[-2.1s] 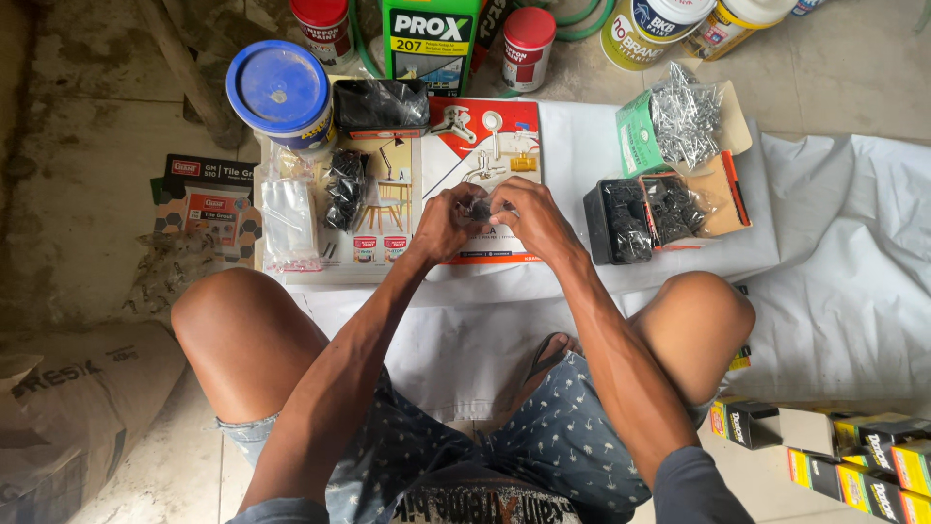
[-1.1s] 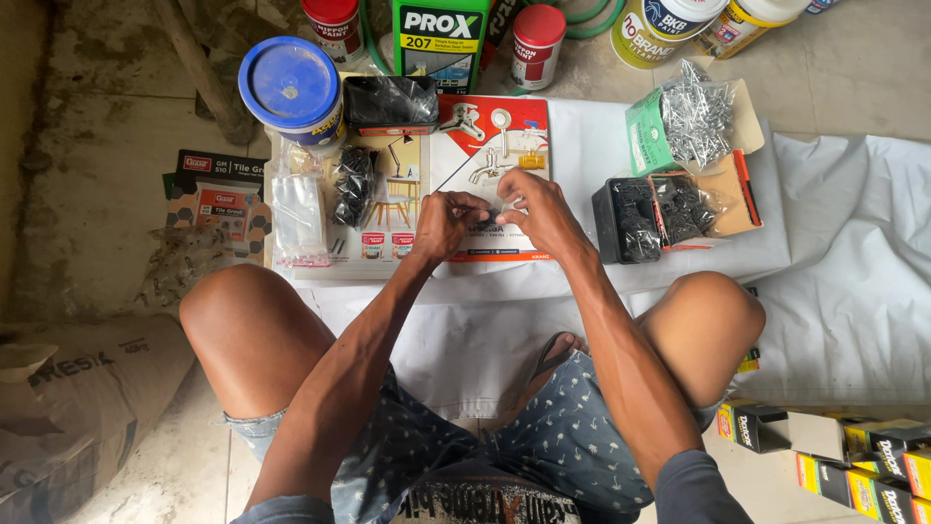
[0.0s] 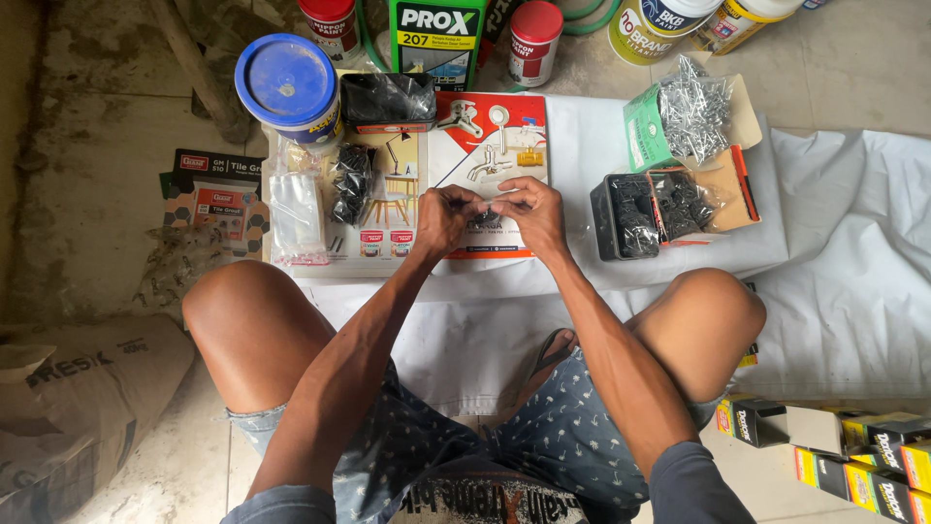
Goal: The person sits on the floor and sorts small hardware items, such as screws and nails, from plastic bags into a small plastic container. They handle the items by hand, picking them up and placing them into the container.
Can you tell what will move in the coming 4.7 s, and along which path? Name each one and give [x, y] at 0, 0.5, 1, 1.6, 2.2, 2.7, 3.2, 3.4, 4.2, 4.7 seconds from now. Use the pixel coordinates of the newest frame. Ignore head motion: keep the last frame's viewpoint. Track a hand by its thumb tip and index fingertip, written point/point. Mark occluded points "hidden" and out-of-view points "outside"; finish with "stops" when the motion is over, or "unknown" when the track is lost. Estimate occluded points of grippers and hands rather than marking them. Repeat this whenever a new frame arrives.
small clear bag of black screws: [486, 214] [488, 205] [486, 197] stops
left hand: [485, 207]/[484, 204] [481, 196]/[479, 196] [479, 189]/[475, 183] [477, 189]/[473, 187] [479, 192]/[481, 186] [476, 190]/[485, 186] stops
right hand: [490, 207]/[499, 186] [499, 196]/[502, 184] [499, 190]/[507, 176] [500, 187]/[508, 179] [501, 190]/[505, 182] [508, 192]/[506, 189] [510, 188]/[507, 186] stops

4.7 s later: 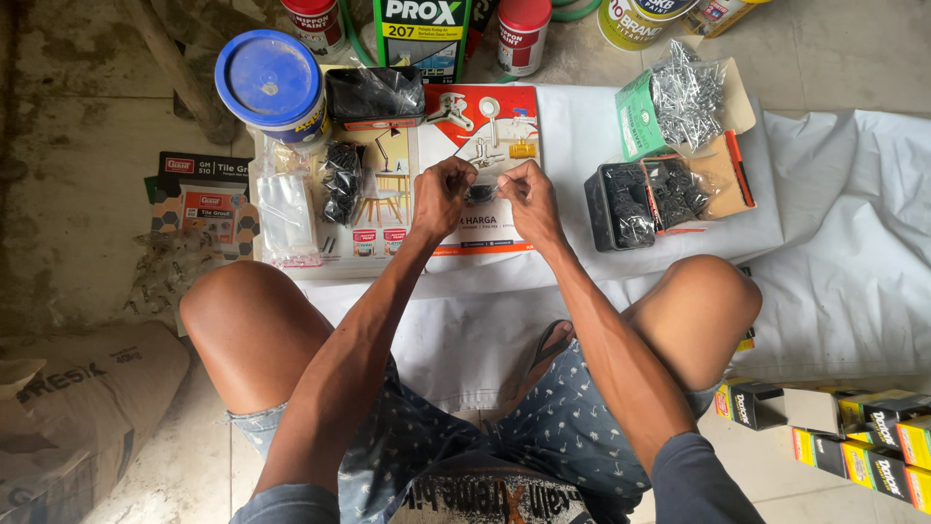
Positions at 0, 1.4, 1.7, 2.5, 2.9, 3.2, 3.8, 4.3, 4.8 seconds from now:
left hand: [470, 178]/[476, 179] [462, 180]/[471, 176] [461, 185]/[474, 185] [460, 192]/[470, 191] [470, 214]/[486, 187] [469, 207]/[481, 199] [464, 205]/[469, 211] [458, 208]/[469, 205] [454, 204]/[466, 205]
right hand: [501, 178]/[503, 178] [498, 181]/[491, 176] [496, 187]/[487, 185] [493, 197]/[486, 192] [494, 195]/[484, 191] [492, 200]/[483, 193] [489, 201]/[484, 195] stops

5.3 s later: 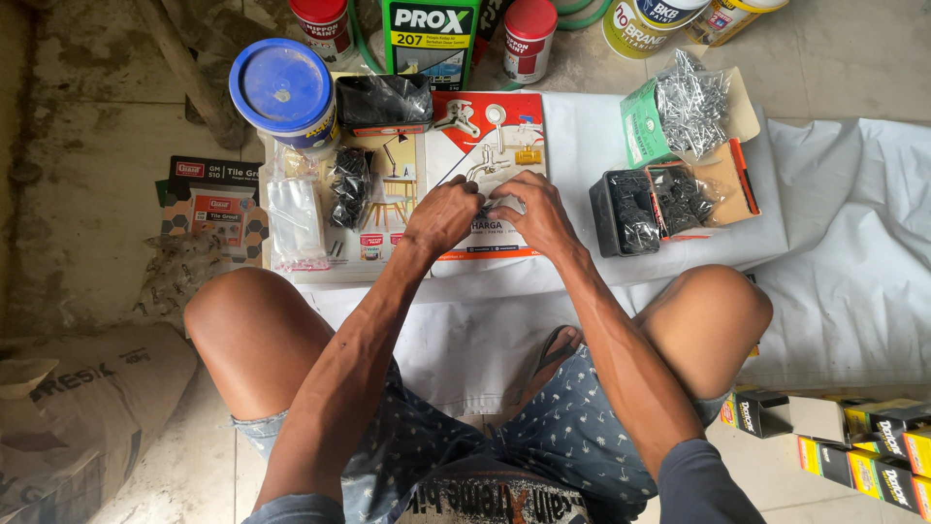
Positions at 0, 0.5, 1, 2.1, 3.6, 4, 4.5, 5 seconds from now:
small metal stapler: hidden hidden hidden hidden [530, 208] [509, 169] [490, 183] [490, 184]
left hand: [462, 210]/[476, 213] [471, 208]/[480, 211] [481, 205]/[488, 209] [465, 208]/[479, 204] [475, 205]/[483, 204] stops
right hand: [490, 215]/[491, 196] [492, 207]/[491, 204] [493, 209]/[492, 203] [490, 206]/[490, 204] [526, 233]/[542, 206] [497, 188]/[502, 163] [478, 199]/[486, 187] [480, 198]/[483, 187]

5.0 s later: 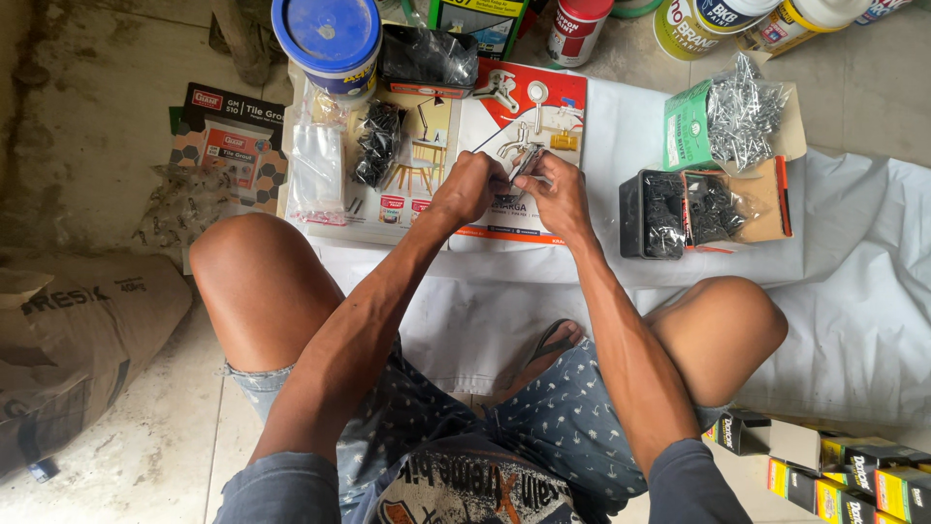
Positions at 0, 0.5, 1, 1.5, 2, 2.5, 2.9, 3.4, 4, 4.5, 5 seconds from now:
small clear bag of black screws: [503, 194] [507, 194] [496, 191] [379, 121] [382, 122] [378, 131] stops
small metal stapler: [527, 163] [549, 152] [570, 168] [569, 169] [561, 183] [576, 193] [576, 193] hidden hidden hidden hidden
small clear bag of black screws: hidden hidden hidden hidden hidden hidden [715, 191] [561, 192] [509, 195] stops
left hand: [501, 189]/[508, 185] [501, 186]/[506, 184] [496, 187]/[500, 189] [376, 136]/[368, 134] [398, 163]/[395, 156] [482, 191]/[478, 181] [506, 188]/[503, 179] [568, 221]/[563, 166] [505, 211]/[513, 179] stops
right hand: [511, 177]/[517, 166] [531, 163]/[538, 147] [554, 186]/[569, 176] [554, 182]/[567, 175] [564, 190]/[564, 183] [699, 193]/[708, 177] [704, 178]/[712, 179] [570, 175]/[571, 176] [507, 205]/[514, 178] stops

